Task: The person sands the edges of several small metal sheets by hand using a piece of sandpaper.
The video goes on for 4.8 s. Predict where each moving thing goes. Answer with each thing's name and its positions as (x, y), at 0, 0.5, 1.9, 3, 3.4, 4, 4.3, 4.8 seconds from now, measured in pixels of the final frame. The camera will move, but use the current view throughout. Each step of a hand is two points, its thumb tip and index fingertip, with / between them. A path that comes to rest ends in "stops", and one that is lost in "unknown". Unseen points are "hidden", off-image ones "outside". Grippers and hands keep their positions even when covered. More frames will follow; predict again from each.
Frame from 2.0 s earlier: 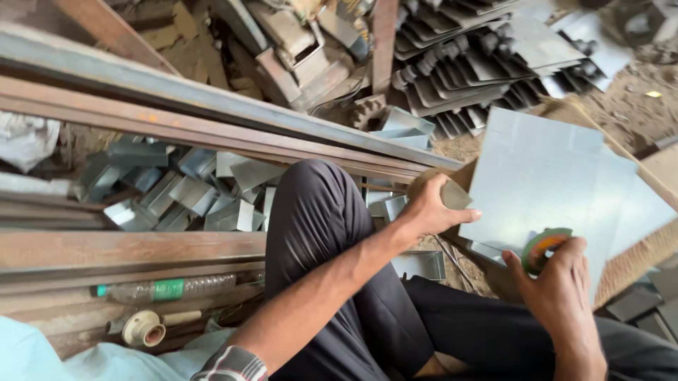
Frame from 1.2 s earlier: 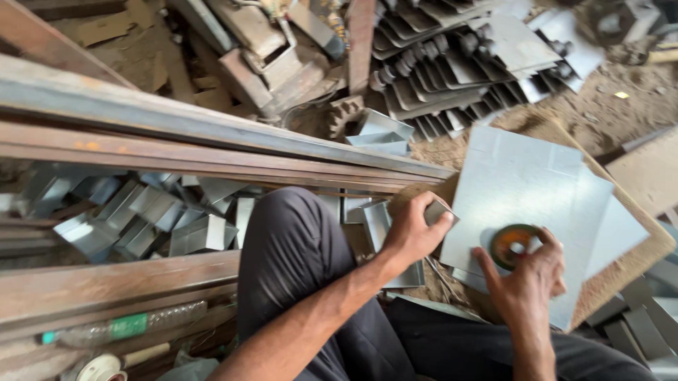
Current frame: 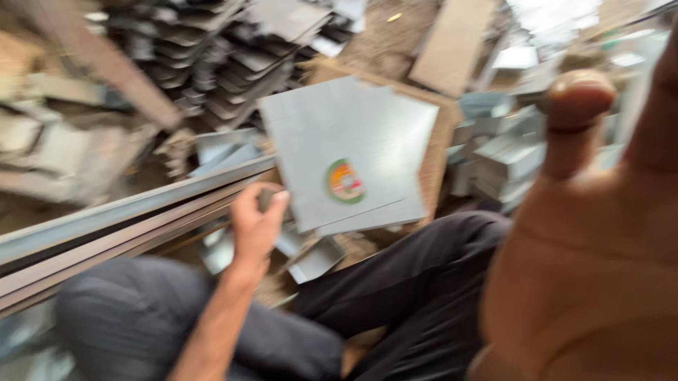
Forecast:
small square metal piece: (270, 199) (313, 197) (329, 200) (311, 207) (307, 202) (309, 215) stops
left hand: (285, 193)/(283, 193) (308, 200)/(308, 190) (321, 206)/(313, 198) (310, 211)/(295, 199) (298, 202)/(289, 194) (301, 198)/(295, 189) (298, 197)/(294, 191) (292, 190)/(295, 196)
right hand: (434, 142)/(451, 108) (362, 206)/(359, 163) (333, 219)/(330, 179) (312, 237)/(307, 196) (313, 237)/(325, 209) (312, 243)/(301, 198) (314, 235)/(304, 198) (309, 242)/(306, 197)

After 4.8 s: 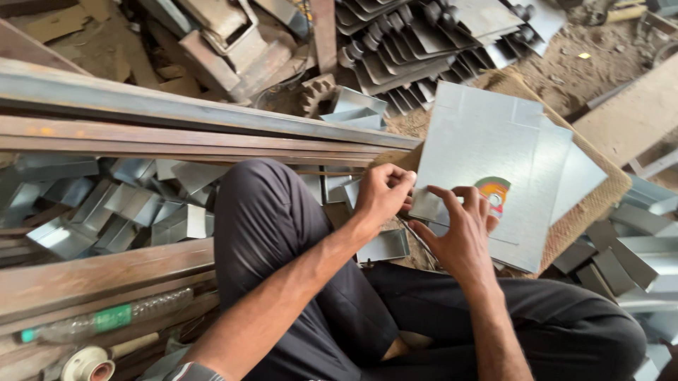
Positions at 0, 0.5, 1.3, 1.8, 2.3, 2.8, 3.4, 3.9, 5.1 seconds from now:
right hand: (410, 228)/(432, 187) (414, 224)/(429, 189) (418, 221)/(429, 191) (460, 207)/(451, 202) (458, 211)/(444, 204) (459, 207)/(449, 191) (457, 206)/(437, 187) (414, 225)/(423, 191) (411, 220)/(418, 190)

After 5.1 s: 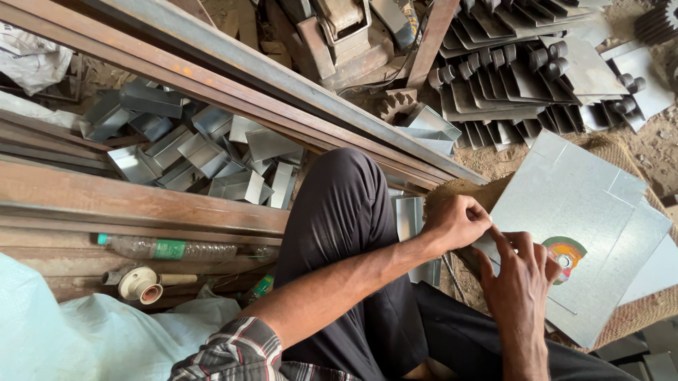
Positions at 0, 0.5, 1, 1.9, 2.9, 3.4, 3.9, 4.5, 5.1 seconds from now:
broken green and orange abrasive disc: (564, 257) (564, 257) (564, 257) (564, 257) (564, 257) (556, 258) (551, 261) (524, 262) (521, 261)
left hand: (489, 220)/(481, 219) (486, 220)/(484, 220) (465, 239)/(465, 235) (460, 243)/(465, 229) (491, 250)/(479, 239) (490, 249)/(480, 237) (493, 247)/(480, 239) (495, 246)/(485, 240) (495, 250)/(483, 246)
right hand: (477, 255)/(494, 228) (477, 255)/(493, 227) (477, 254)/(494, 227) (477, 256)/(495, 229) (565, 267)/(602, 259) (542, 264)/(596, 253) (548, 259)/(551, 273) (512, 267)/(538, 266) (511, 264)/(533, 267)

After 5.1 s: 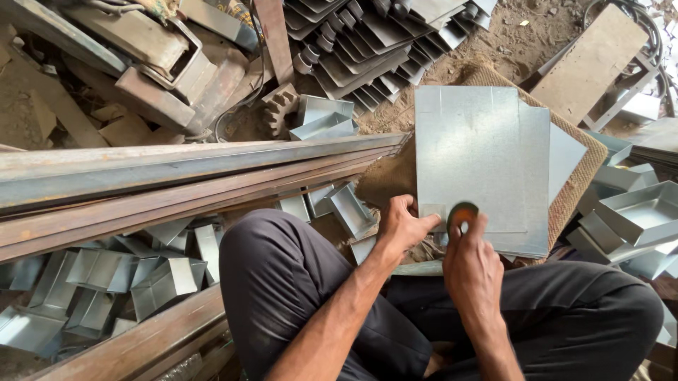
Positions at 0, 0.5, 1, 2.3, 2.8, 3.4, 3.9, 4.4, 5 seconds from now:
broken green and orange abrasive disc: (462, 221) (450, 205) (443, 213) (448, 211) (446, 210) (446, 225) (444, 220) (446, 204) (449, 207)
left hand: (438, 216)/(426, 217) (433, 214)/(423, 216) (431, 220)/(418, 219) (432, 220)/(421, 218) (431, 220)/(419, 218) (431, 218)/(418, 217) (429, 216)/(417, 215) (428, 214)/(419, 209) (423, 215)/(412, 216)
right hand: (455, 229)/(473, 222) (443, 215)/(465, 207) (437, 218)/(455, 215) (444, 213)/(460, 207) (442, 215)/(455, 211) (440, 230)/(458, 224) (439, 224)/(458, 217) (436, 214)/(455, 203) (442, 216)/(461, 206)

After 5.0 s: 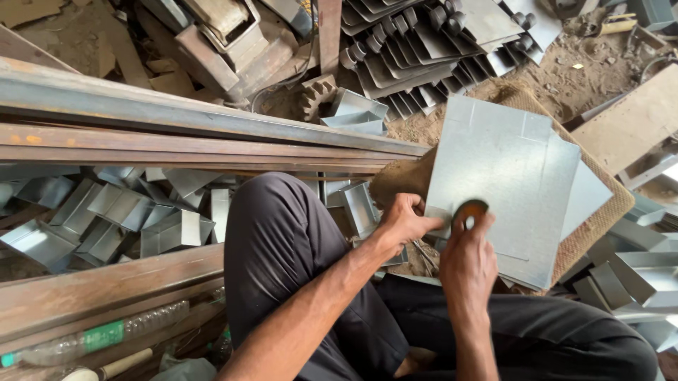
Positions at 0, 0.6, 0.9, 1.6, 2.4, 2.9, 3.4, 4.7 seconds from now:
broken green and orange abrasive disc: (469, 217) (463, 232) (454, 200) (535, 243) (533, 242) (530, 242) (516, 243) (456, 210)
small square metal piece: (438, 220) (437, 220) (427, 216) (426, 198) (433, 203) (434, 206) stops
scribed galvanized metal sheet: (488, 176) (488, 176) (488, 176) (493, 190) (506, 215) (509, 226) (509, 235) (509, 232)
left hand: (438, 222)/(427, 221) (440, 220)/(429, 215) (434, 219)/(421, 218) (423, 201)/(415, 183) (434, 205)/(433, 185) (435, 208)/(435, 188) (434, 212)/(436, 192) (431, 211)/(431, 201)
right hand: (460, 225)/(479, 219) (448, 245)/(473, 234) (444, 205)/(469, 195) (526, 248)/(529, 241) (527, 247)/(525, 239) (523, 248)/(521, 241) (505, 241)/(518, 232) (458, 224)/(462, 224)

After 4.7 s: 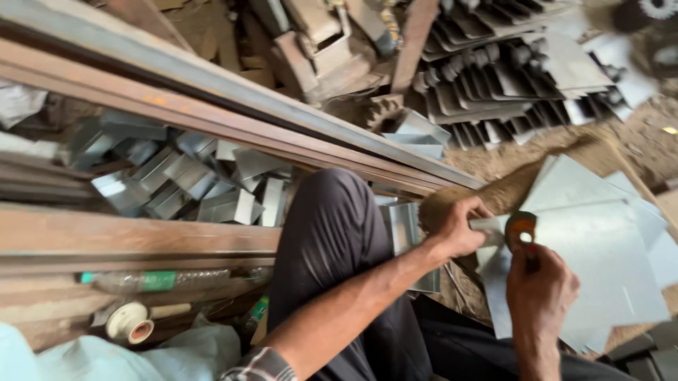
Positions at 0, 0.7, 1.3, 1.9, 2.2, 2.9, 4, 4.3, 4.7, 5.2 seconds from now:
broken green and orange abrasive disc: (520, 232) (516, 214) (516, 217) (522, 235) (515, 215) (520, 234) (524, 237) (516, 216) stops
right hand: (519, 246)/(523, 248) (512, 227)/(516, 240) (512, 228)/(516, 238) (515, 246)/(520, 257) (511, 228)/(514, 240) (516, 247)/(517, 256) (515, 248)/(521, 255) (511, 229)/(514, 242) stops

